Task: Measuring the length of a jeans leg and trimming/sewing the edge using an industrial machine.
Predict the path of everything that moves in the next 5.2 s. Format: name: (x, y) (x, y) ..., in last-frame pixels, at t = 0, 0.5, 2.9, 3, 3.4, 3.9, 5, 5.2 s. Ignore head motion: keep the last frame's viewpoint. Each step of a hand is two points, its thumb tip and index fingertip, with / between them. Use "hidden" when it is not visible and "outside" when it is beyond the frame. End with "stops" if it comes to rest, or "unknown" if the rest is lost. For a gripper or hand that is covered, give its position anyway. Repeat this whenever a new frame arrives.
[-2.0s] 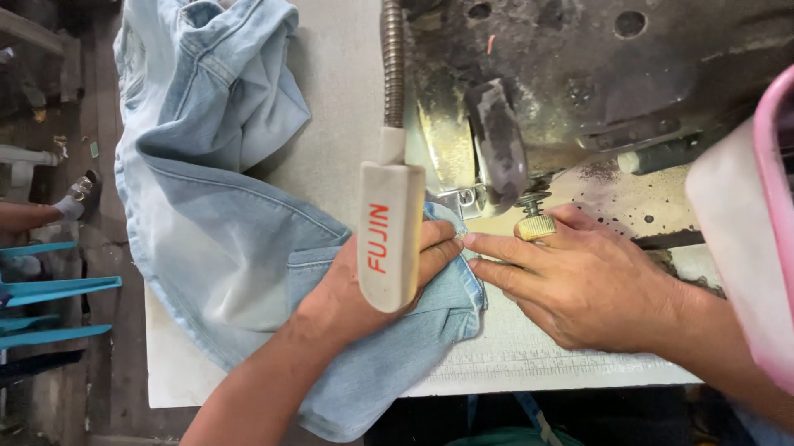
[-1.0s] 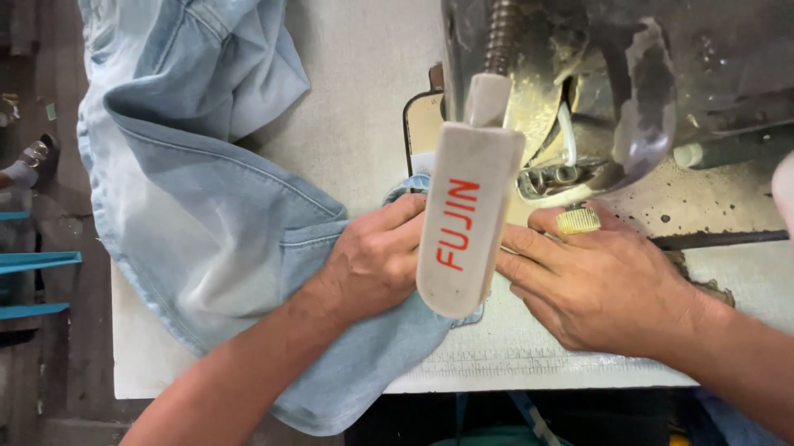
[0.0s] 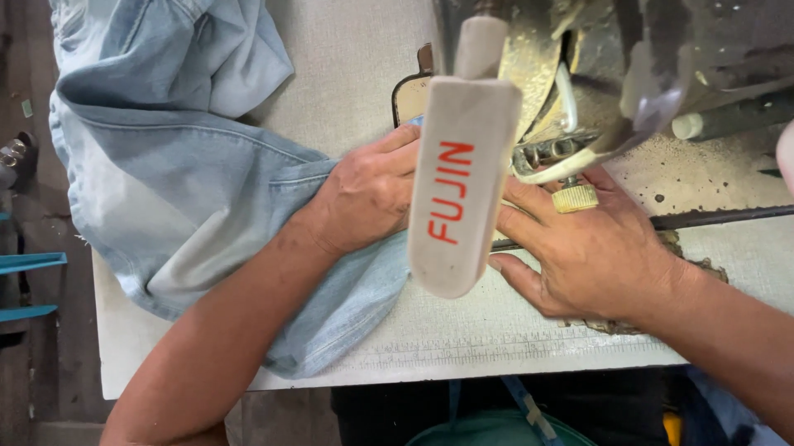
light blue jeans: (211, 161) (212, 159) (191, 164) (191, 163) (178, 174) (189, 155) (184, 179) (188, 174)
left hand: (459, 185)/(464, 175) (452, 190)/(440, 187) (430, 174)/(435, 185) (424, 171)/(431, 183) (423, 169)/(427, 189) (438, 179)/(437, 181) (422, 173)/(449, 181) (431, 172)/(457, 181)
right hand: (493, 263)/(473, 192) (497, 224)/(531, 186) unknown

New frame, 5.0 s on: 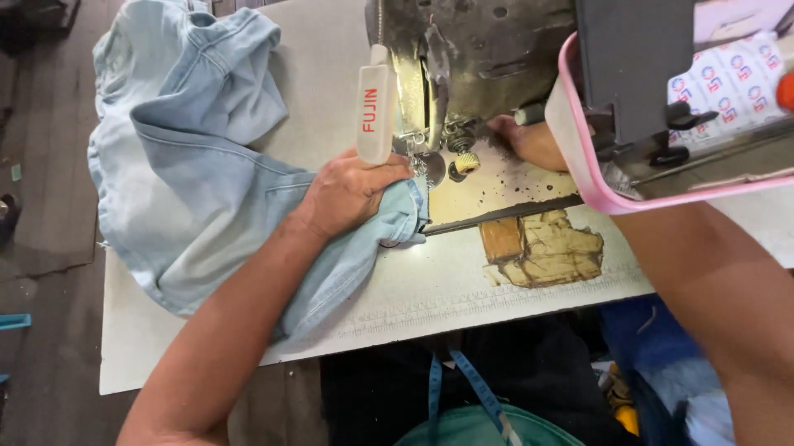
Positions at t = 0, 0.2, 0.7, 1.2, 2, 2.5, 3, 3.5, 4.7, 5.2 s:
light blue jeans: (221, 176) (224, 172) (221, 182) (228, 175) (234, 163) (243, 175) (245, 171) stops
left hand: (389, 176)/(408, 182) (394, 173)/(414, 180) (389, 192)/(409, 186) (405, 260)/(387, 220) (370, 205)/(368, 198) (420, 226)/(421, 227) (390, 193)/(396, 196) (392, 197)/(403, 211) (392, 208)/(414, 211) (413, 206)/(413, 203)
right hand: (491, 143)/(535, 138) (462, 258)/(452, 210) (464, 251)/(449, 234) (427, 211)/(403, 186) (421, 213)/(411, 188) (435, 238)/(439, 240) (451, 250)/(436, 229) stops

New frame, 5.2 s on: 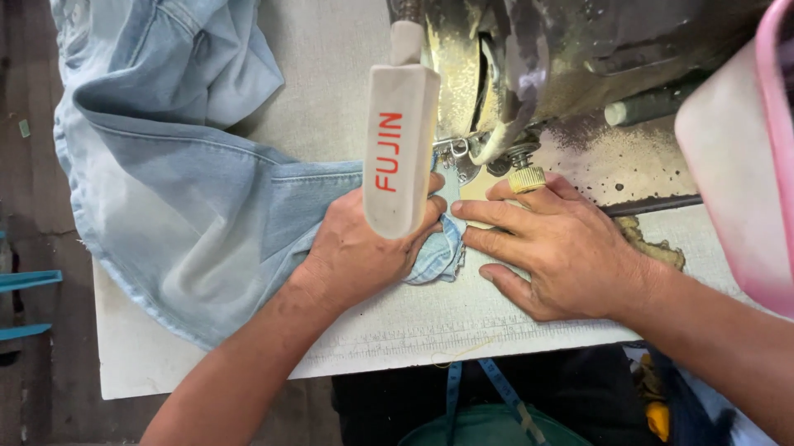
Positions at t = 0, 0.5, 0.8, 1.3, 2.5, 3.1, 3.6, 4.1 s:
light blue jeans: (217, 167) (212, 152) (207, 151) (191, 183) (209, 170) (224, 173) (219, 172) (218, 166)
left hand: (435, 214)/(436, 209) (435, 200)/(434, 189) (429, 185)/(421, 185) (440, 276)/(404, 225) (427, 235)/(443, 212) (440, 223)/(442, 220) (419, 225)/(437, 218) (430, 218)/(436, 211)
right hand: (486, 269)/(467, 239) (478, 259)/(460, 210) (470, 246)/(458, 202) (449, 220)/(454, 207) (465, 296)/(445, 274) (477, 315)/(456, 262) (481, 319)/(462, 260) (476, 316)/(452, 263)

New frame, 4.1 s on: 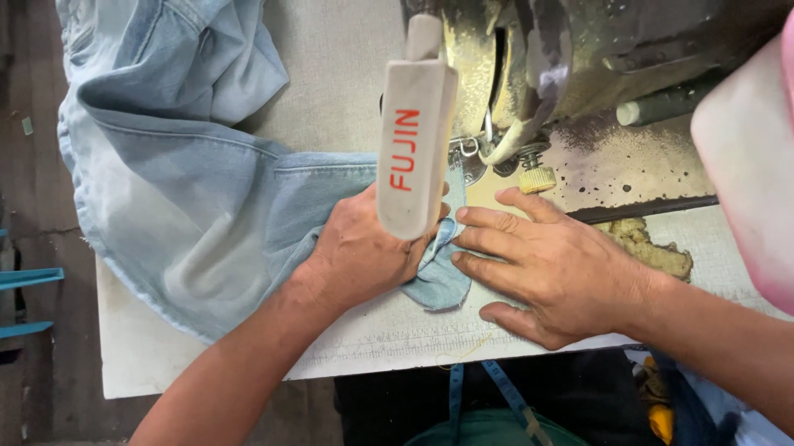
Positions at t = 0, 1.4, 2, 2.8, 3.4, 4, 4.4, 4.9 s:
light blue jeans: (221, 164) (183, 149) (175, 190) (168, 164) (229, 181) (225, 172) (218, 169) (215, 168)
left hand: (434, 217)/(440, 209) (371, 192)/(401, 182) (468, 286)/(443, 271) (425, 238)/(442, 228) (405, 202)/(441, 216) (439, 232)/(444, 241) (426, 236)/(436, 236) (429, 236)/(438, 236)
right hand: (479, 315)/(456, 262) (467, 221)/(452, 218) (495, 294)/(472, 298) (478, 292)/(456, 288) (480, 296)/(463, 287) (484, 292)/(465, 286) stops

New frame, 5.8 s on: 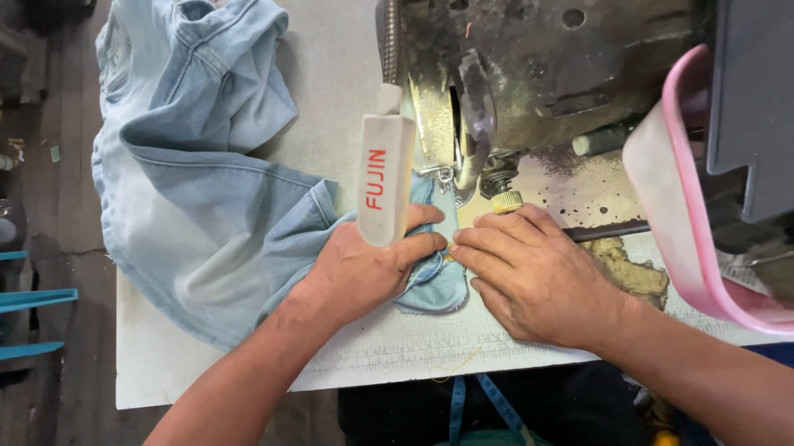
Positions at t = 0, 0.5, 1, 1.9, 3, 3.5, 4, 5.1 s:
left hand: (419, 243)/(440, 245) (422, 236)/(441, 241) (423, 222)/(441, 227) (444, 307)/(441, 303) (391, 249)/(415, 234) (410, 273)/(393, 265) (418, 261)/(435, 262) (425, 250)/(451, 245)
right hand: (471, 278)/(455, 251) (470, 279)/(453, 249) (468, 260)/(450, 235) (461, 281)/(453, 271) (470, 300)/(454, 261) (469, 300)/(454, 263) (470, 300)/(456, 264) (470, 293)/(457, 264)

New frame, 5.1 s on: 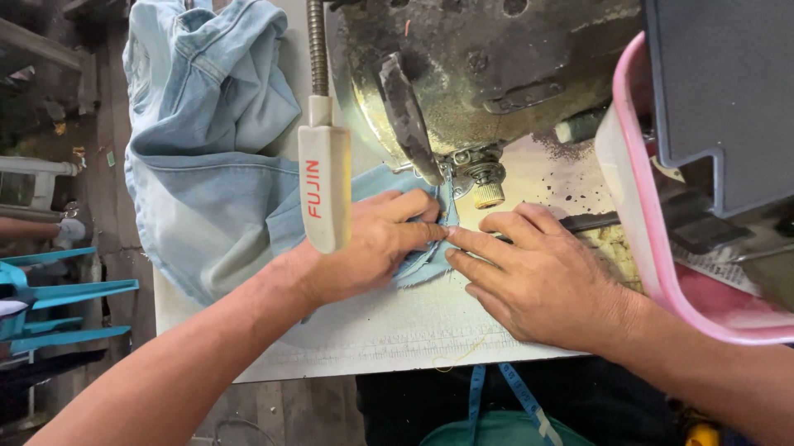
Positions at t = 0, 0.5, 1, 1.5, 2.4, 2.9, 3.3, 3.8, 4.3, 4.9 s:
light blue jeans: (242, 180) (242, 177) (251, 176) (258, 175) (241, 185) (239, 186) (233, 174) (233, 182) (228, 173) (232, 187)
left hand: (422, 241)/(449, 235) (418, 251)/(416, 256) (436, 249)/(447, 242) (445, 258)/(454, 238) (414, 230)/(439, 212) (411, 230)/(429, 226) (407, 207)/(406, 215) (415, 237)/(402, 230) (402, 250)/(374, 205) (430, 307)/(434, 306)
right hand: (466, 283)/(452, 254) (469, 292)/(450, 257) (469, 280)/(460, 256) (472, 277)/(477, 262) (475, 299)/(453, 256) (474, 302)/(455, 256) (474, 285)/(449, 211) (474, 284)/(446, 204) (458, 226)/(464, 228) (453, 265)/(448, 261)

